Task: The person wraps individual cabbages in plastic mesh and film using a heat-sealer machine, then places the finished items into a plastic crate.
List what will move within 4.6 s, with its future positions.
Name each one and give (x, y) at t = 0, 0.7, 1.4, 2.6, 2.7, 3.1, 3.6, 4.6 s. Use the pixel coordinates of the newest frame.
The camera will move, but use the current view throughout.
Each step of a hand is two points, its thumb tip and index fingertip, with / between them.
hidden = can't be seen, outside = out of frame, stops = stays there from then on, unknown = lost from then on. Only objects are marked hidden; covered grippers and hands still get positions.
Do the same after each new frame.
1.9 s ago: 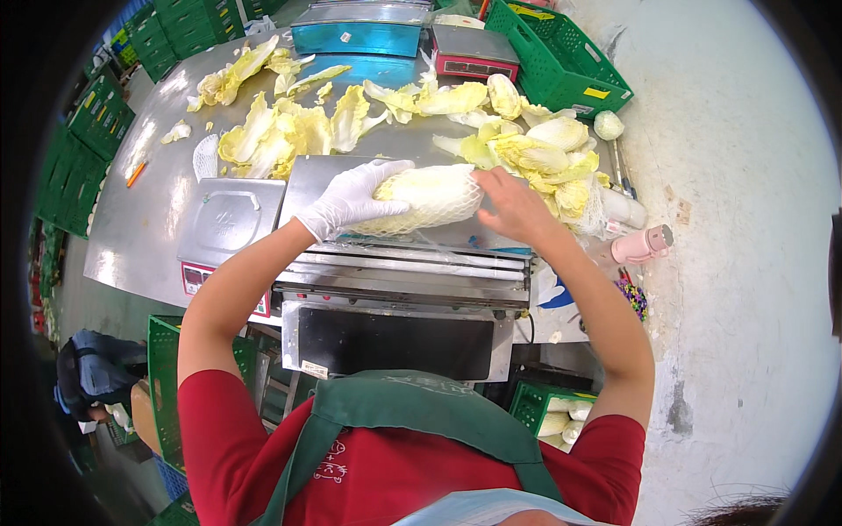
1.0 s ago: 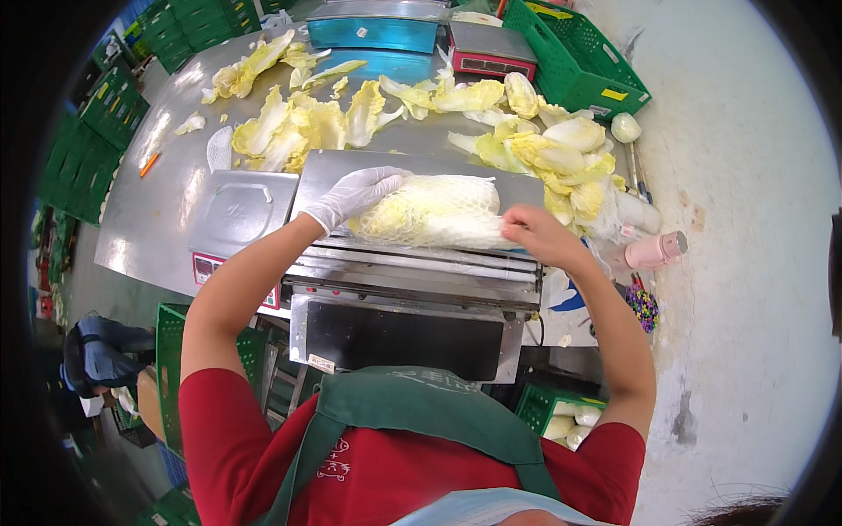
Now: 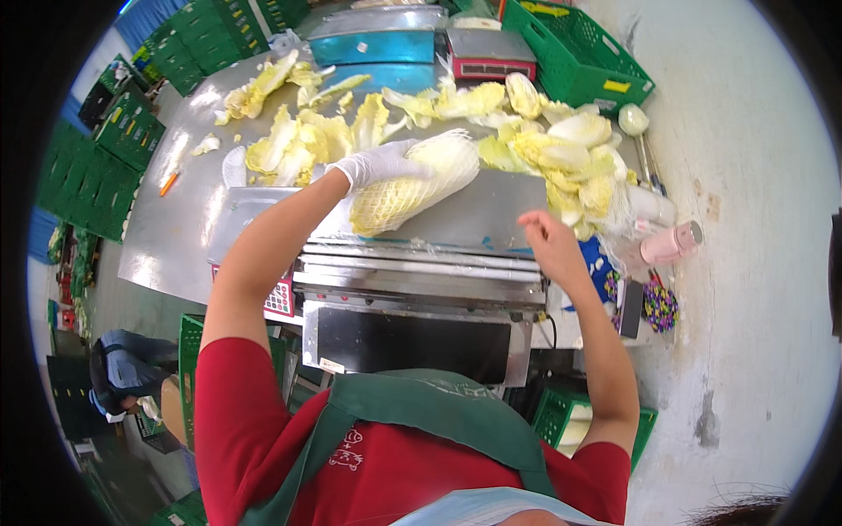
napa cabbage in white foam mesh: (416, 181) (237, 230) (246, 240) (419, 197) (415, 197) stops
left hand: (432, 177)/(435, 155) (246, 217)/(234, 195) (209, 236)/(174, 204) (386, 221)/(414, 161) (378, 220)/(395, 162) (334, 247)/(331, 234) (317, 250)/(318, 249) (369, 225)/(372, 167)
right hand: (530, 227)/(524, 224) (555, 257)/(544, 252) (590, 282)/(586, 269) (493, 183)/(488, 176) (488, 191)/(488, 179) (484, 270)/(488, 254) (476, 265)/(482, 254) (467, 226)/(469, 169)

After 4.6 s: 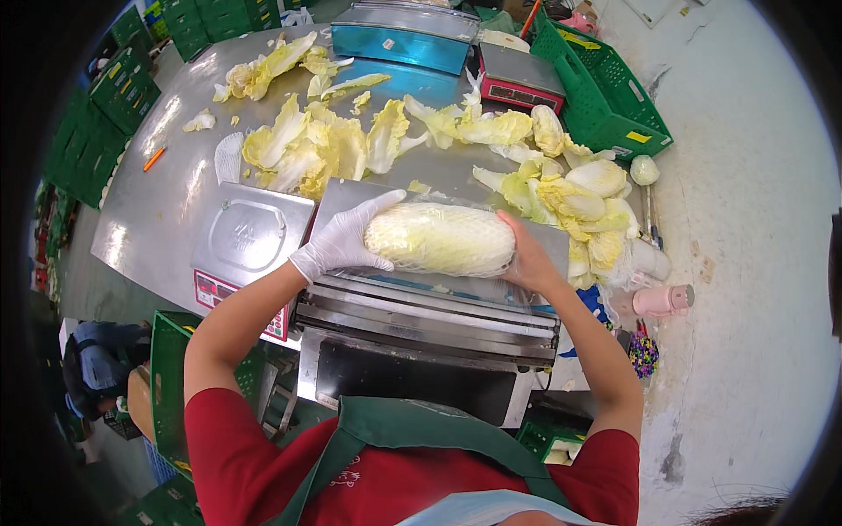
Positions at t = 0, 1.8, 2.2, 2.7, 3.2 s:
napa cabbage in white foam mesh: (439, 239) (422, 393) (426, 422) (394, 423) (492, 496)
clear plastic wrapping film: (434, 279) (422, 352) (459, 323) hidden hidden
left hand: (389, 261)/(400, 197) (327, 369)/(336, 365) (307, 375)/(314, 386) (394, 378)/(392, 389) (498, 451)/(488, 459)
right hand: (489, 273)/(500, 214) (506, 409)/(485, 403) (530, 413)/(527, 430) (433, 431)/(421, 413) (494, 514)/(507, 471)

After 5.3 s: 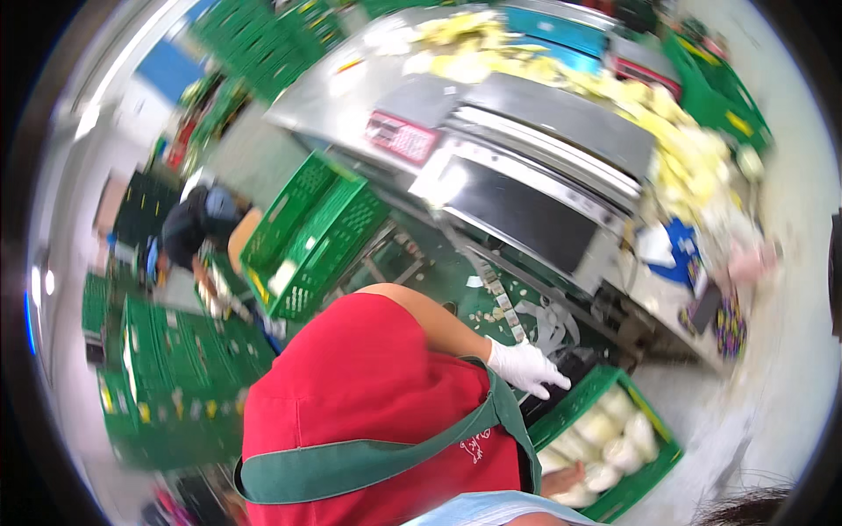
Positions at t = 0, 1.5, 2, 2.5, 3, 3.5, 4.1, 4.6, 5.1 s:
napa cabbage in white foam mesh: (283, 276) (310, 254) (322, 250) (302, 200) (380, 119) (548, 90) (549, 106) (549, 106) (559, 105)
clear plastic wrapping film: (549, 199) (549, 199) (549, 199) (549, 199) (549, 199) (549, 199) (549, 199) (547, 164) (557, 170)
left hand: (541, 396)/(567, 385) (326, 251)/(310, 247) (321, 245)/(324, 255) (299, 202)/(310, 198) (355, 120)/(379, 118) (519, 73)/(520, 77) (458, 118)/(475, 108) (465, 74)/(467, 81) (525, 93)/(530, 82)
right hand: (575, 469)/(582, 462) (401, 258)/(403, 260) (401, 265)/(402, 266) (373, 230)/(374, 231) (437, 139)/(455, 140) (588, 136)/(599, 103) (628, 187)/(612, 151) (643, 148)/(645, 151) (599, 139)/(607, 125)

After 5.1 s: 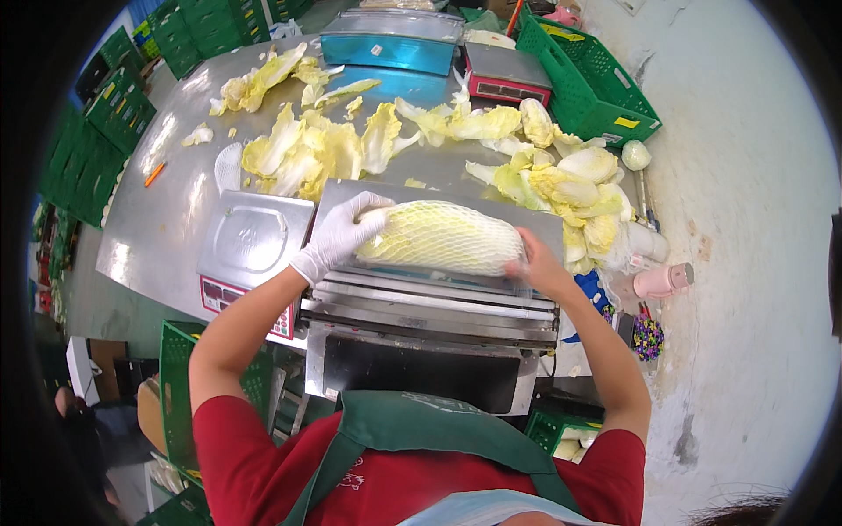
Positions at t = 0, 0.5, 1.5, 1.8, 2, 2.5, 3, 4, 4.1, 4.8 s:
napa cabbage in white foam mesh: (441, 238) (425, 385) (419, 410) (411, 438) (470, 480) (543, 519) (544, 524) (547, 524) stops
clear plastic wrapping film: (437, 274) (418, 343) hidden hidden hidden hidden hidden hidden hidden hidden
left hand: (391, 234)/(389, 201) (373, 348)/(379, 369) (368, 406)/(373, 399) (384, 379)/(390, 374) (414, 397)/(420, 396) (535, 477)/(528, 480) (525, 470)/(519, 471) (429, 440)/(431, 438) (399, 446)/(411, 446) (281, 460)/(287, 461)
right hand: (501, 271)/(502, 234) (505, 378)/(488, 387) (452, 423)/(445, 413) (467, 446)/(468, 443) (489, 490)/(493, 461) outside/(536, 523) outside outside (558, 523)/(556, 523) (544, 460)/(543, 450)

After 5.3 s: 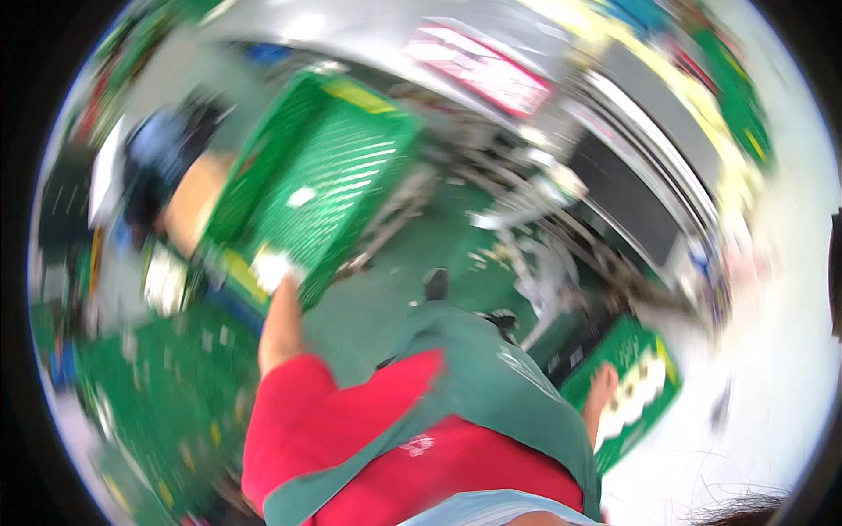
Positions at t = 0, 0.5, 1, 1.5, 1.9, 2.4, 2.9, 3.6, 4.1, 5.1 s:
napa cabbage in white foam mesh: (271, 268) (291, 251) (324, 222) (390, 174) (583, 220) (609, 175) (587, 43) (481, 25) (479, 26) (595, 47)
left hand: (279, 245)/(271, 244) (346, 197)/(335, 190) (323, 204)/(315, 202) (352, 167)/(377, 147) (562, 194)/(579, 188) (593, 167)/(594, 150) (566, 31)/(554, 29) (473, 0)/(442, 4) outside (576, 9)/(585, 16)
right hand: (603, 370)/(599, 366) (562, 390)/(560, 388) (571, 410)/(569, 407) (617, 328)/(614, 322) (634, 321)/(631, 315) (663, 265)/(645, 247) (617, 93)/(631, 64) (655, 109)/(665, 84) (690, 145)/(697, 129) (685, 109)/(651, 100)

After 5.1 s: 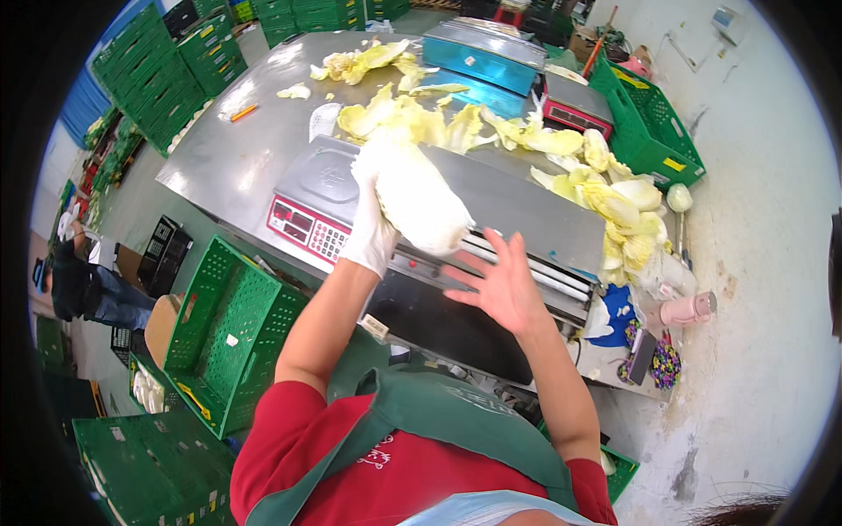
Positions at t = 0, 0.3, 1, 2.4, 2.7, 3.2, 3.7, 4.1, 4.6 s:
napa cabbage in white foam mesh: (416, 195) (473, 207) (502, 223) (467, 329) (462, 339) (458, 342) (458, 340) (460, 338) (454, 389)
clear plastic wrapping film: hidden hidden (476, 260) (469, 280) (467, 299) (464, 307) (464, 307) (461, 311) (477, 272)
left hand: (377, 165)/(402, 161) (401, 146)/(421, 150) (397, 211)/(418, 196) (449, 264)/(448, 296) (406, 305)/(408, 302) (383, 319)/(382, 322) (378, 312)/(381, 320) (384, 308)/(386, 321) (397, 373)/(393, 380)
right hand: (510, 237)/(479, 237) (515, 239)/(518, 213) (576, 292)/(571, 256) (544, 333)/(524, 347) (518, 360)/(502, 370) (513, 365)/(501, 369) (513, 365)/(500, 369) (523, 381)/(517, 381) (506, 407)/(504, 408)

